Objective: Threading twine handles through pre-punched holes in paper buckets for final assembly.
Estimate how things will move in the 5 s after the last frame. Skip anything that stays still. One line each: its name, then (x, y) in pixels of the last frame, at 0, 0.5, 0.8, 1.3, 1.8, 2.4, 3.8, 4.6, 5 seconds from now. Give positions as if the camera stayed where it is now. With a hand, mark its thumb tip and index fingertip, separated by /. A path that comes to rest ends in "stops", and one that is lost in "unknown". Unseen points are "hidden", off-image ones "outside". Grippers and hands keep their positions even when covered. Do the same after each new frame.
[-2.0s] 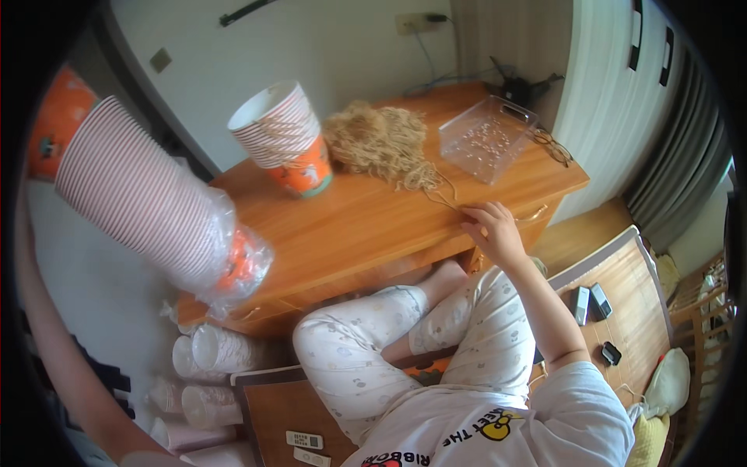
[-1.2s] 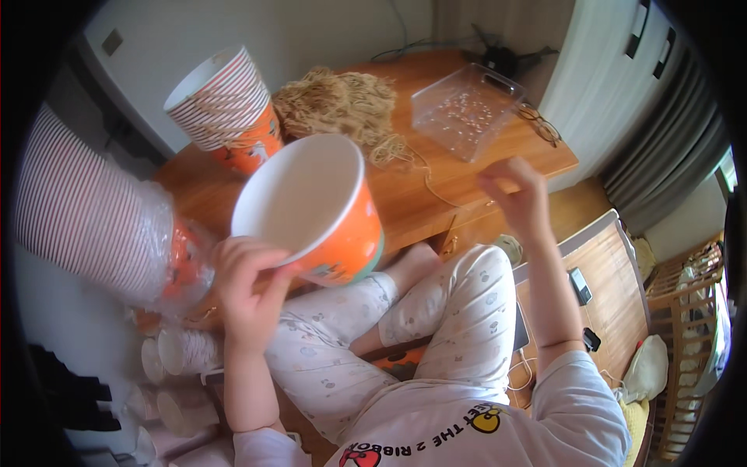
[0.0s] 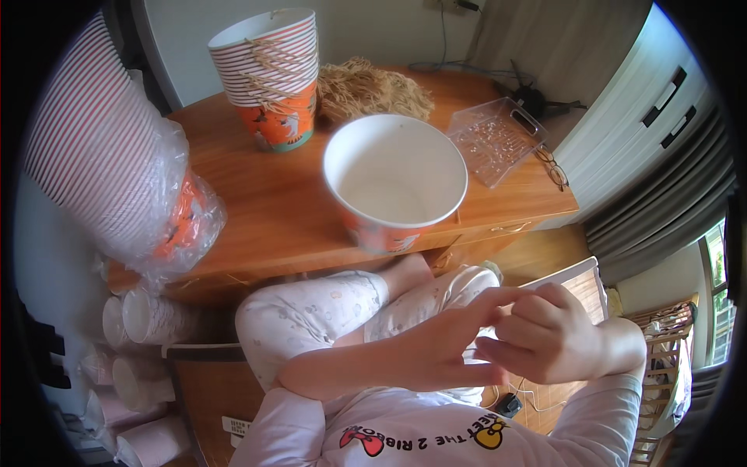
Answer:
left hand: (507, 375)/(524, 298) (407, 306)/(405, 262) (375, 248)/(347, 187) (370, 245)/(339, 193) (366, 242)/(331, 190) (369, 244)/(335, 193) (362, 242)/(332, 188) (362, 250)/(354, 211) (376, 229)/(368, 193)
right hand: (512, 349)/(498, 340) (436, 273)/(425, 232) (407, 245)/(392, 227) (396, 247)/(389, 232) (394, 248)/(385, 231) (402, 252)/(387, 232) (499, 138)/(500, 131) (459, 228)/(463, 208) (448, 273)/(453, 262)

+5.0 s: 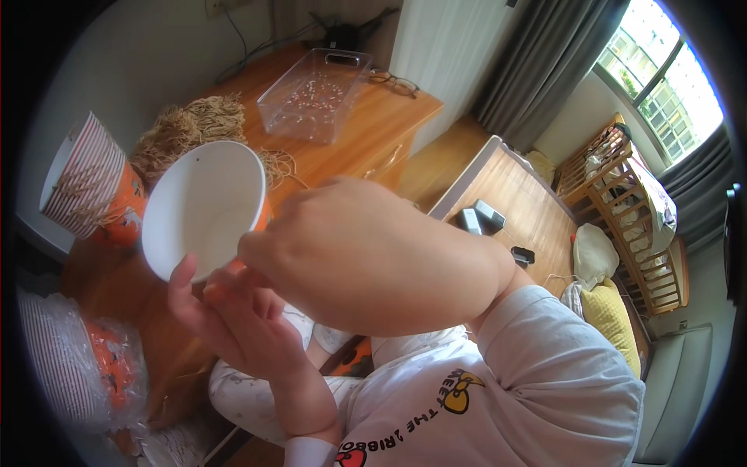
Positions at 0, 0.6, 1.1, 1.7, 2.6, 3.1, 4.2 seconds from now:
strand of twine: hidden hidden hidden (279, 299) (232, 295) (237, 289) (220, 273)
left hand: (204, 283)/(188, 249) (218, 276)/(198, 247) (208, 291)/(201, 263) (267, 307)/(271, 305) (224, 302)/(232, 311) (237, 292)/(238, 303) (227, 269)/(221, 285)
right hand: (295, 275)/(294, 261) (297, 298)/(309, 285) (266, 313)/(248, 292) (287, 309)/(285, 298) (475, 345)/(476, 339) (465, 340)/(470, 335) (225, 259)/(220, 259)

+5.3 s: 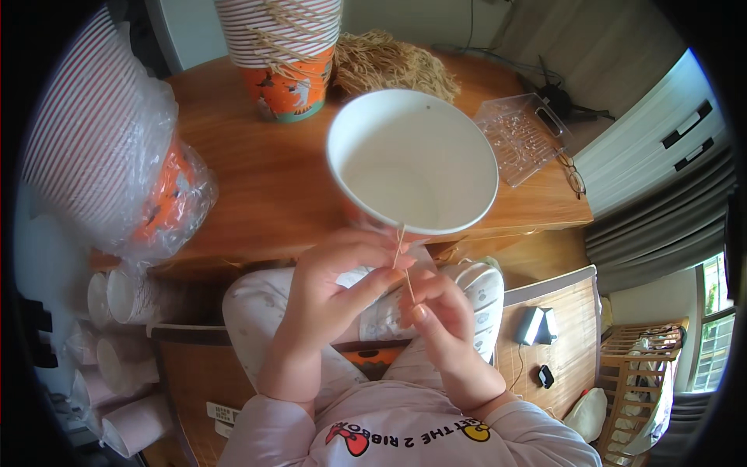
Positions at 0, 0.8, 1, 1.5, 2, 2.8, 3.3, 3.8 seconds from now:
strand of twine: (403, 263) (404, 248) (407, 249) (411, 246) (407, 248) (384, 240) (376, 243) (374, 238)
left hand: (394, 267)/(399, 253) (398, 268)/(398, 254) (397, 272)/(402, 262) (399, 271)/(400, 260) (394, 276)/(392, 263) (361, 261)/(359, 256) (361, 259)/(353, 255) (353, 273)/(350, 258)
right hand: (405, 316)/(404, 302) (401, 293)/(415, 280) (401, 288)/(408, 277) (406, 282)/(413, 266) (407, 284)/(432, 270) (379, 262)/(388, 251) (378, 269)/(384, 259) (365, 262)/(369, 244)

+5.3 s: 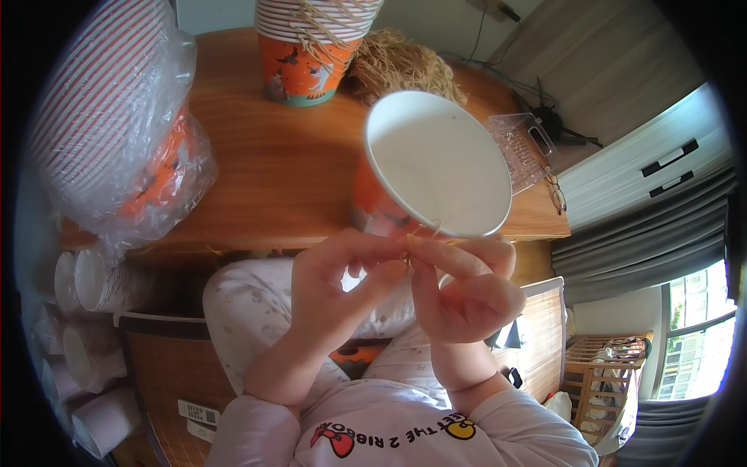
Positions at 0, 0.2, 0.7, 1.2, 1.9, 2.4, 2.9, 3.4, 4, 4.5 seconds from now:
strand of twine: (414, 237) (414, 236) (413, 238) (419, 235) (414, 241) (416, 244) (412, 242) (406, 244) (414, 256) (399, 279)
left hand: (393, 266)/(397, 244) (393, 261)/(396, 240) (393, 257)/(399, 243) (388, 260)/(396, 247) (393, 255)/(389, 238) (399, 255)/(408, 249) (404, 258)/(401, 251) (395, 260)/(397, 261) (404, 289)/(400, 283) (406, 253)/(409, 249)
right hand: (406, 257)/(416, 244) (405, 256)/(414, 257) (411, 252)/(448, 279) (409, 255)/(445, 282) (413, 265)/(457, 280) (414, 258)/(447, 264) (400, 269)/(436, 270) (398, 288)/(439, 282) (383, 304)/(377, 299) (373, 330)/(367, 322)

